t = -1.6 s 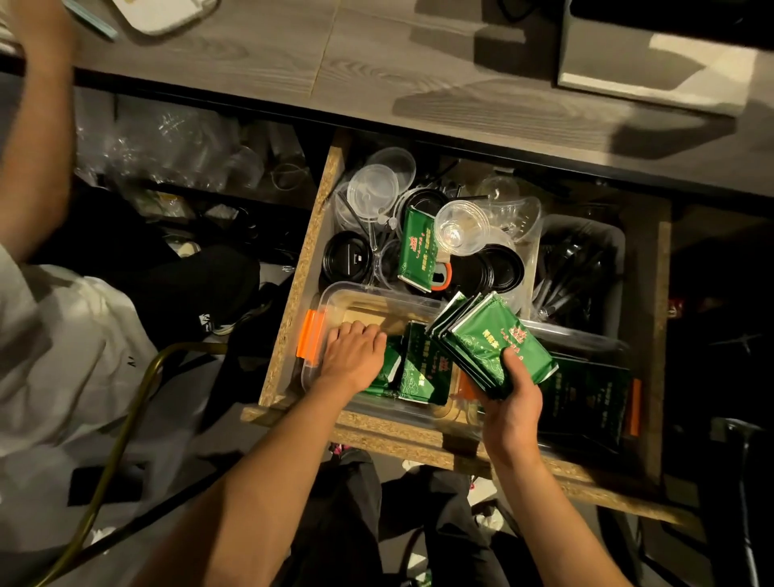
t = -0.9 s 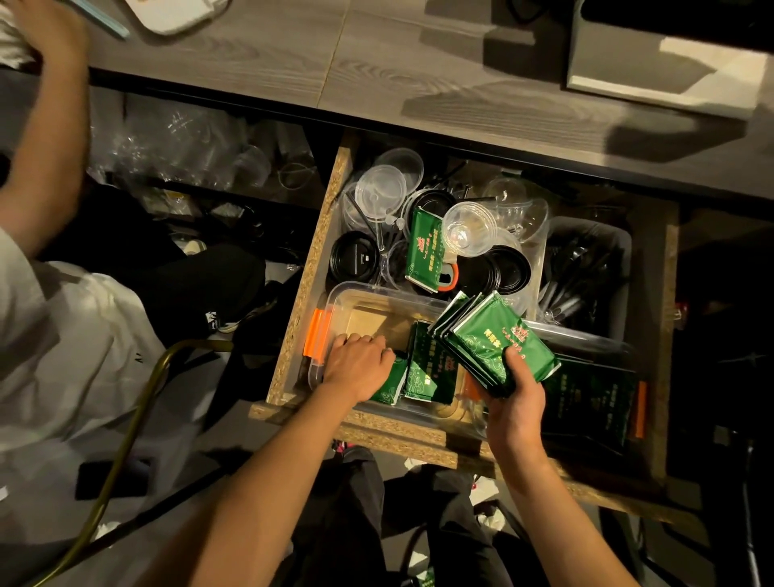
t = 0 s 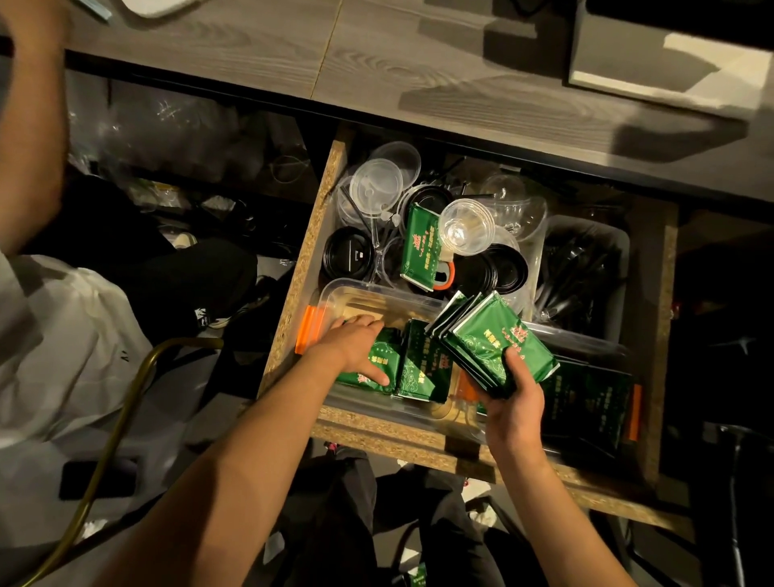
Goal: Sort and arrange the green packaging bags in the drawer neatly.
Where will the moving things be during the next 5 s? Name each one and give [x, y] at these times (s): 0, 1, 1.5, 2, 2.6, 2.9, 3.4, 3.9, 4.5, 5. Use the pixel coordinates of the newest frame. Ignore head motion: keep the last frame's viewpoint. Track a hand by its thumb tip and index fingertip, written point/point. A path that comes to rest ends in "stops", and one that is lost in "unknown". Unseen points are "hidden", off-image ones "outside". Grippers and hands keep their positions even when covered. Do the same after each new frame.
stack of green packets: [493, 343] [475, 336] [477, 336] [482, 329] [476, 326] [474, 328] [398, 319] [380, 317] [377, 318] [369, 317]
small pile of green packets: [375, 362] [372, 370] [368, 374] [351, 353] [375, 367] [374, 371] hidden hidden hidden hidden
left hand: [388, 382]/[382, 317] [383, 380]/[378, 336] [382, 374]/[376, 348] [408, 337]/[408, 364] [374, 379]/[368, 340] [375, 386]/[367, 351] [378, 360]/[362, 371] [376, 374]/[364, 344] [379, 375]/[363, 328] [380, 382]/[362, 344]
right hand: [504, 350]/[492, 343] [485, 350]/[477, 350] [490, 349]/[479, 348] [497, 346]/[489, 340] [491, 344]/[484, 339] [488, 347]/[479, 343] [407, 322]/[408, 325] [386, 323]/[389, 319] [391, 326]/[408, 319] [380, 306]/[369, 306]

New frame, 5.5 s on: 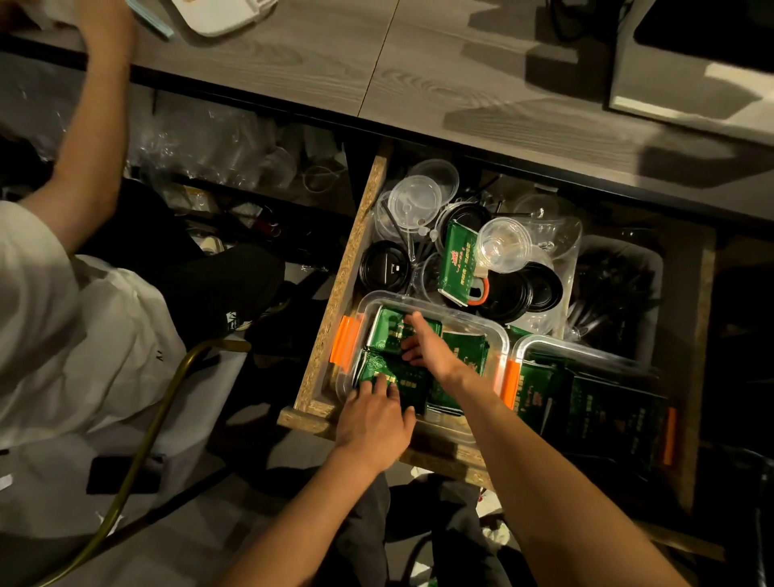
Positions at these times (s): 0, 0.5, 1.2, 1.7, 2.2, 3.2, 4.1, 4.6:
thick stack of green packets: [614, 422] [614, 422] [614, 422] [614, 422] [614, 422] [685, 406] [591, 400] [545, 393]
left hand: [410, 401]/[391, 376] [414, 338]/[409, 323] [427, 379]/[410, 416] [454, 351]/[469, 358] [571, 393]/[555, 401] [659, 394]/[654, 384] [600, 404]/[580, 380] [551, 391]/[534, 367]
right hand: [412, 311]/[397, 328] [466, 349]/[468, 337] [470, 355]/[446, 366] [530, 356]/[504, 349] [608, 400]/[618, 380] [687, 383]/[701, 348] [629, 396]/[618, 384] [562, 411]/[594, 389]

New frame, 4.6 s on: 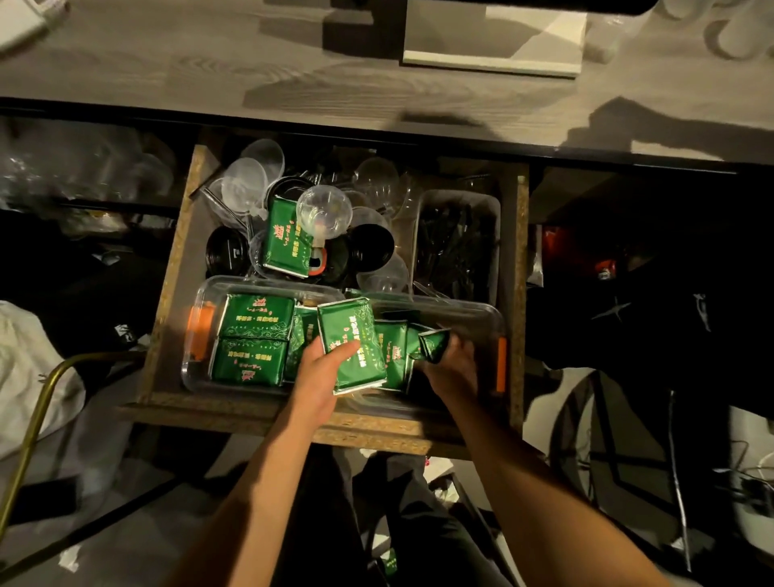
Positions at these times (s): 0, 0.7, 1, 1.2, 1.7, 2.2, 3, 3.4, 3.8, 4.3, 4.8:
thick stack of green packets: [352, 344] [414, 352] [399, 360] [345, 346] [321, 339] [357, 331] [330, 336] [329, 342] [344, 348] [347, 353] [370, 368]
left hand: [366, 341]/[352, 322] [385, 331]/[400, 327] [408, 360]/[412, 340] [356, 344]/[348, 341] [330, 337]/[328, 327] [361, 320]/[355, 309] [328, 318]/[322, 313] [328, 330]/[324, 322] [343, 334]/[327, 324] [347, 332]/[322, 317] [366, 350]/[334, 324]
right hand: [418, 361]/[453, 336] [447, 333]/[443, 311] [420, 336]/[424, 317] [427, 339]/[427, 324] [386, 356]/[399, 351] [437, 319]/[452, 288] [410, 354]/[429, 329] [388, 361]/[402, 355] [426, 349]/[423, 338] [464, 359]/[461, 344] [404, 378]/[390, 359]

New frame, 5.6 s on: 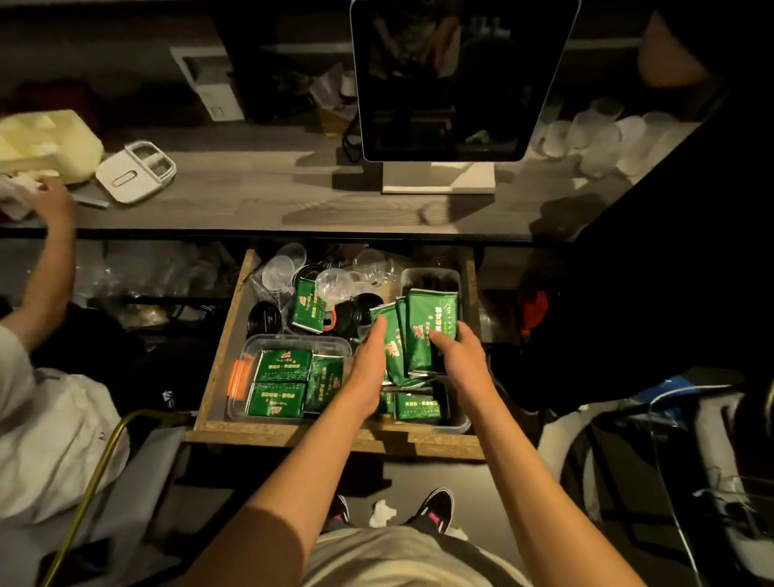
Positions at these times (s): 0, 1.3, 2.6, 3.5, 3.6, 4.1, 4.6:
thick stack of green packets: [415, 335] [362, 366] [381, 381] [278, 359] stops
left hand: [387, 303]/[393, 321] [363, 343]/[337, 352] [371, 351]/[368, 358] [267, 357]/[278, 360] [270, 354]/[279, 355] [266, 361]/[262, 375] [259, 357]/[242, 353]
right hand: [430, 330]/[428, 322] [417, 396]/[425, 381] [381, 357]/[387, 347] [282, 352]/[298, 345] [284, 351]/[290, 341] [286, 354]/[304, 336] [279, 354]/[303, 355]

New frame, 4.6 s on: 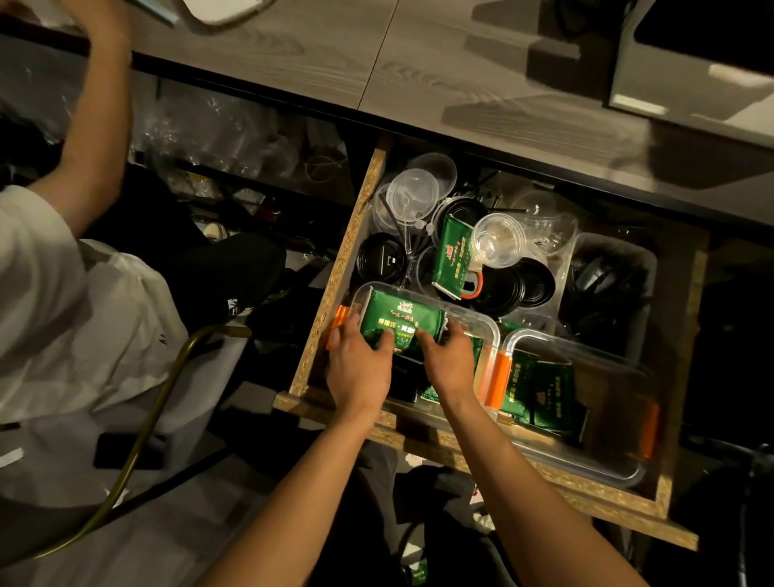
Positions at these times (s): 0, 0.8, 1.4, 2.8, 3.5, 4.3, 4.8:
thick stack of green packets: [403, 321] [438, 333] [456, 343] [463, 363] stops
handful of green packets: [539, 393] [539, 393] [539, 393] [539, 393] [542, 386] [558, 386] [558, 398]
left hand: [387, 326]/[358, 307] [413, 326]/[396, 311] [451, 319]/[438, 319] [444, 342]/[455, 348] [555, 369]/[536, 365] [533, 366]/[508, 369] [542, 364]/[539, 369]
right hand: [411, 325]/[430, 325] [450, 327]/[460, 322] [484, 334]/[488, 309] [484, 332]/[462, 344] [552, 399]/[570, 377] [572, 416]/[569, 394] [551, 394]/[549, 388]

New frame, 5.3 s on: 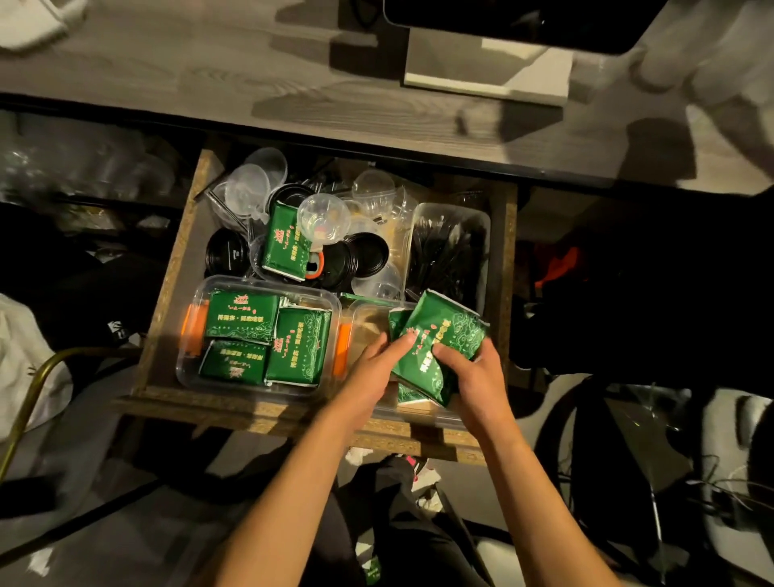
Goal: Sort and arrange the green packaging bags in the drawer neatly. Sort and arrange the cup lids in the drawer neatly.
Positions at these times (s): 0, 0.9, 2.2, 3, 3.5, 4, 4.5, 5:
handful of green packets: [435, 345] [371, 310] [204, 348] [210, 350] stops
left hand: [422, 327]/[390, 323] [365, 296]/[363, 288] [192, 332]/[185, 322] [199, 325]/[214, 325] [208, 324]/[225, 338] [209, 325]/[228, 334] [228, 321]/[248, 314] [330, 330]/[347, 325]
right hand: [429, 349]/[438, 330] [398, 266]/[405, 215] [233, 344]/[246, 326] [243, 320]/[251, 315] [231, 301]/[227, 316] [231, 287]/[242, 291] [276, 303]/[289, 316] [383, 324]/[358, 329]

